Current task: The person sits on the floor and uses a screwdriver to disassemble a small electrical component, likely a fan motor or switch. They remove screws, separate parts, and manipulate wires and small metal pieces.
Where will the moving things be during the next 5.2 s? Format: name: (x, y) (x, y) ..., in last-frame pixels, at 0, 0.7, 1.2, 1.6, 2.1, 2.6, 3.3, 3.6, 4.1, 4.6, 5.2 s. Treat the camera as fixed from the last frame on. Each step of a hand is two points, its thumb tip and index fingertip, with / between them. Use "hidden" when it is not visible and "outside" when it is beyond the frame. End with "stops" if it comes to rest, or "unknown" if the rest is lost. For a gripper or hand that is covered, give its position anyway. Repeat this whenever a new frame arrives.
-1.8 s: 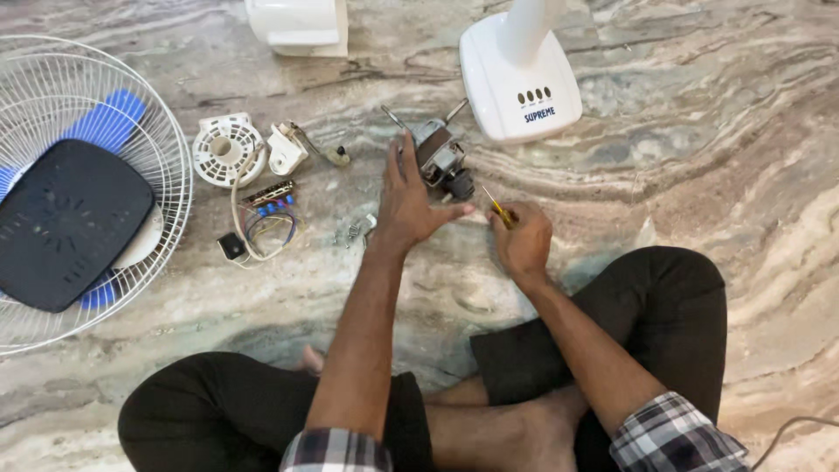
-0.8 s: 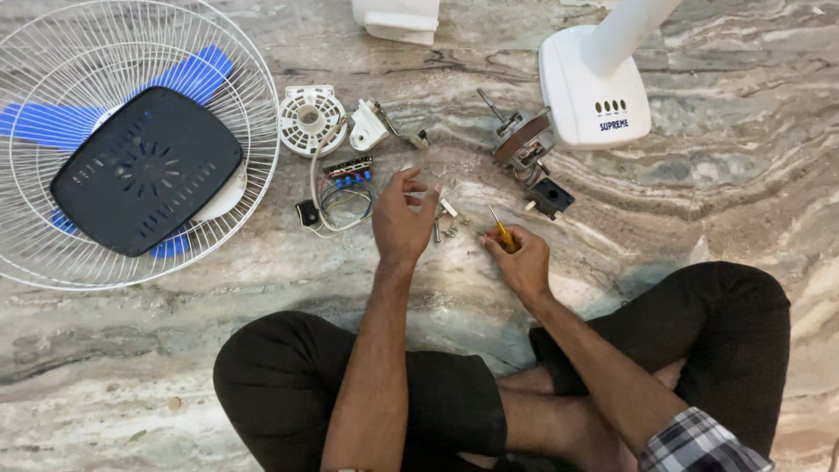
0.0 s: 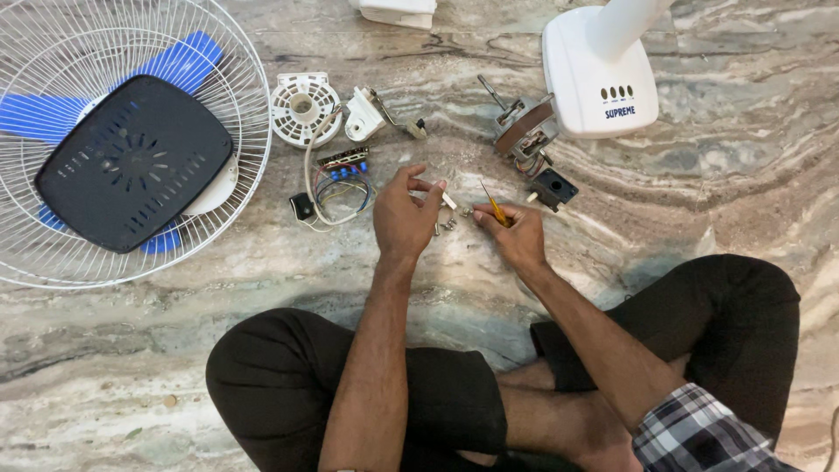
yellow-handled screwdriver: (497, 210) (504, 208) (502, 208) (500, 209) (527, 214) (568, 206) (551, 222) (557, 216) (556, 212) (558, 212) (549, 217)
black gearbox with white shaft: (553, 189) (553, 189) (553, 189) (553, 189) (553, 189) (562, 203) (545, 218) (543, 206) (533, 204) (541, 204) (542, 203)
left hand: (443, 186)/(422, 167) (446, 185)/(423, 165) (448, 187)/(426, 168) (447, 188)/(426, 169) (452, 181)/(431, 163) (515, 201)/(503, 179) (531, 234)/(520, 194) (530, 206)/(510, 205) (505, 185)/(510, 223) (528, 204)/(510, 215) (523, 221)/(505, 185)
right hand: (477, 216)/(477, 209) (485, 211)/(490, 202) (475, 217)/(495, 191) (475, 220)/(494, 192) (517, 210)/(516, 218) (550, 214)/(566, 192) (540, 221)/(531, 222) (564, 209)/(540, 215) (561, 205)/(539, 211) (565, 205)/(542, 213) (546, 224)/(540, 209)

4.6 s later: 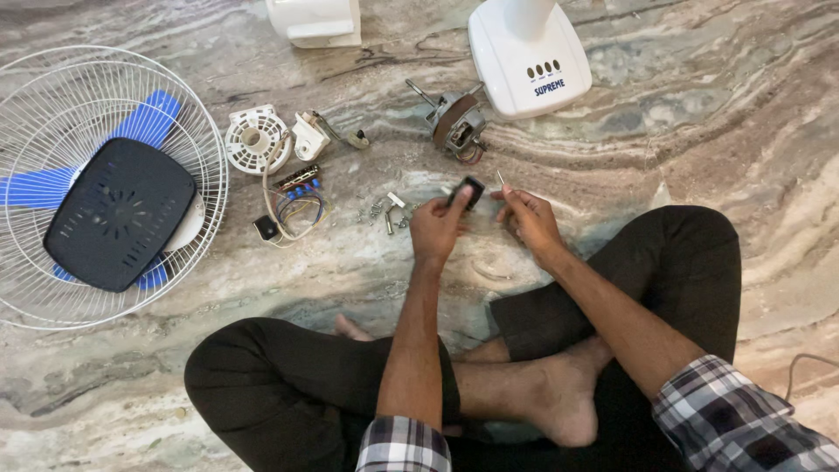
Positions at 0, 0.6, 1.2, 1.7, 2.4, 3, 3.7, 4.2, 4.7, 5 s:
yellow-handled screwdriver: (507, 197) (499, 203) (487, 206) (487, 215) (481, 215) (479, 202) (473, 195) (474, 189) (484, 189) (490, 190)
black gearbox with white shaft: (467, 194) (457, 195) (439, 185) (439, 182) (441, 182) (438, 186) (435, 184) (445, 185) stops
left hand: (470, 194)/(463, 207) (467, 212)/(440, 181) (455, 198)/(421, 178) (447, 200)/(425, 171) (445, 199)/(427, 169) (445, 196)/(425, 173) (449, 195)/(418, 175) (459, 201)/(433, 175) stops
right hand: (510, 189)/(494, 200) (496, 210)/(491, 196) (491, 213)/(490, 205) (481, 220)/(482, 211) (477, 216)/(476, 213) (472, 206)/(470, 201) (470, 215)/(487, 190) (475, 202)/(490, 187) (465, 199)/(495, 200) (466, 204)/(481, 184)

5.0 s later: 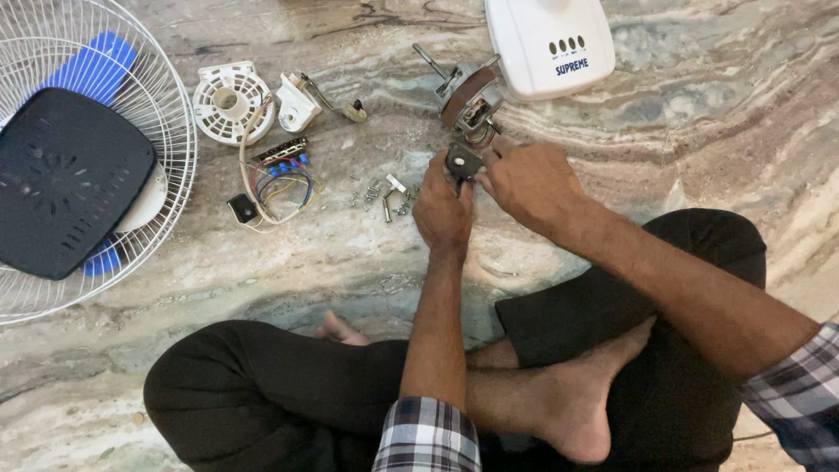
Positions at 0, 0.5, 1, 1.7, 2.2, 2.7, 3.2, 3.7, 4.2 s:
yellow-handled screwdriver: (509, 169) (522, 171) (505, 180) (499, 179) (496, 176) (487, 183) (487, 180) (494, 177) hidden
right hand: (482, 184)/(499, 162) (503, 178)/(524, 169) (501, 189)/(518, 187) (497, 187)/(514, 187) (487, 185)/(507, 181) (481, 202)/(503, 188) (484, 192)/(505, 181) (485, 185)/(521, 187) (498, 180)/(492, 158)

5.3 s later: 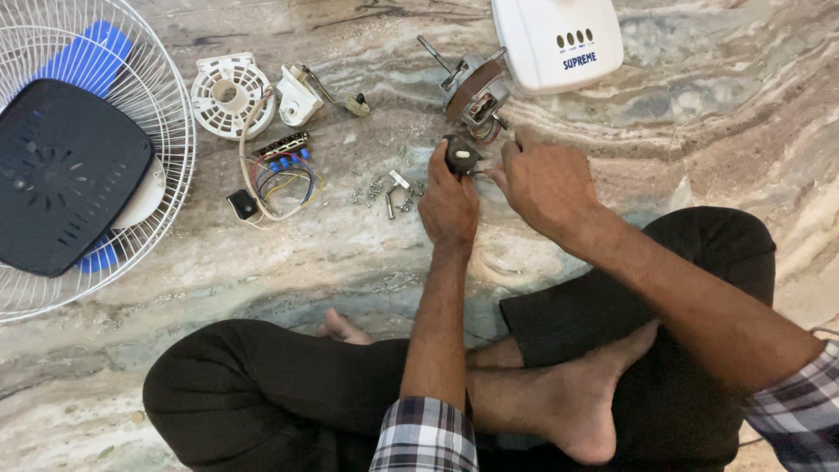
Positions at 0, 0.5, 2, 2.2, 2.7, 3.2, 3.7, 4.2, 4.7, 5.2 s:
yellow-handled screwdriver: hidden hidden (486, 167) (482, 171) (490, 164) (486, 175) (513, 149) (513, 149) (507, 159) (507, 157)
black gearbox with white shaft: (461, 156) (460, 155) (466, 157) (466, 155) (474, 155) stops
left hand: (467, 173)/(442, 143) (467, 172)/(443, 140) (472, 171)/(449, 141) (472, 170)/(451, 142) (475, 173)/(458, 137) (482, 180)/(460, 140) (487, 179)/(459, 141) stops
right hand: (490, 178)/(519, 162) (488, 181)/(521, 175) (482, 180)/(490, 163) (485, 183)/(488, 165) (487, 183)/(490, 162) (495, 180)/(495, 170) (497, 169)/(500, 166) (501, 168)/(506, 164) (499, 174)/(504, 161) (492, 170)/(508, 167)

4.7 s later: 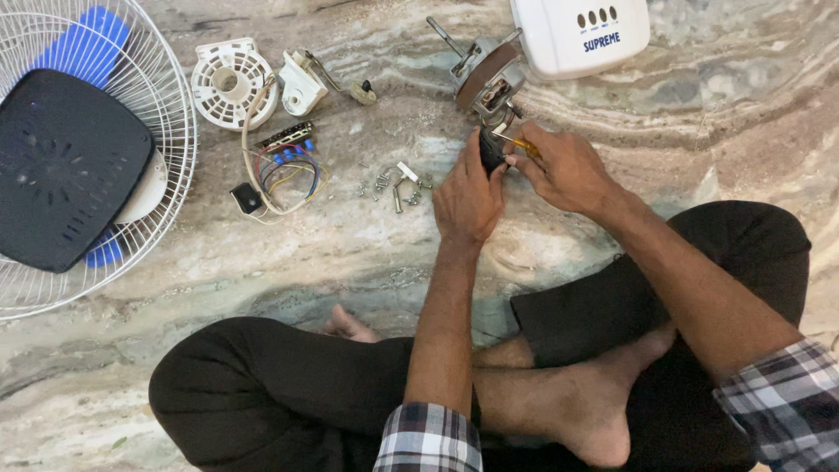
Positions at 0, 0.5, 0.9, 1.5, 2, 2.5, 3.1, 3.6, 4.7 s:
yellow-handled screwdriver: (522, 144) (522, 143) (527, 136) (525, 177) (488, 189) (507, 186) (555, 172) (562, 161) (534, 183)
black gearbox with white shaft: (493, 148) (491, 146) (492, 146) (506, 142) (506, 142) (506, 142) (510, 142) (514, 156) (516, 161)
left hand: (502, 169)/(473, 128) (502, 165)/(472, 127) (503, 165)/(471, 126) (502, 189)/(465, 141) (439, 193)/(438, 145) (439, 190)/(432, 152) (530, 167)/(490, 127) (529, 180)/(510, 138) (446, 178)/(438, 161)
right hand: (514, 161)/(519, 147) (506, 157)/(523, 153) (510, 153)/(513, 142) (501, 186)/(502, 180) (468, 195)/(473, 187) (492, 192)/(494, 178) (560, 157)/(540, 172) (583, 144)/(548, 159) (500, 196)/(519, 203)

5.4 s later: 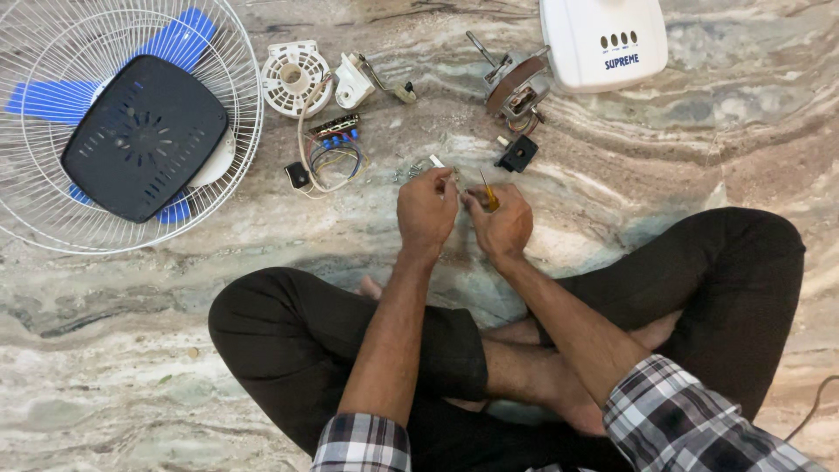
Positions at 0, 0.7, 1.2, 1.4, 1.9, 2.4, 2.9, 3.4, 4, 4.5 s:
yellow-handled screwdriver: (489, 194) (518, 187) stops
left hand: (452, 181)/(448, 169) (480, 194)/(477, 183) (479, 189)/(476, 184) (480, 190)/(476, 183) (483, 193)/(481, 180) (482, 196)/(482, 179) (484, 192)/(480, 181) (485, 192)/(482, 181) (462, 189)/(463, 181) (458, 193)/(455, 179)
right hand: (464, 197)/(476, 189) (490, 190)/(485, 187) (489, 195)/(485, 186) (486, 194)/(484, 188) (492, 191)/(486, 191) (495, 194)/(490, 196) (493, 193)/(491, 198) (494, 194)/(493, 197) (502, 187)/(490, 186) (501, 189)/(491, 186)

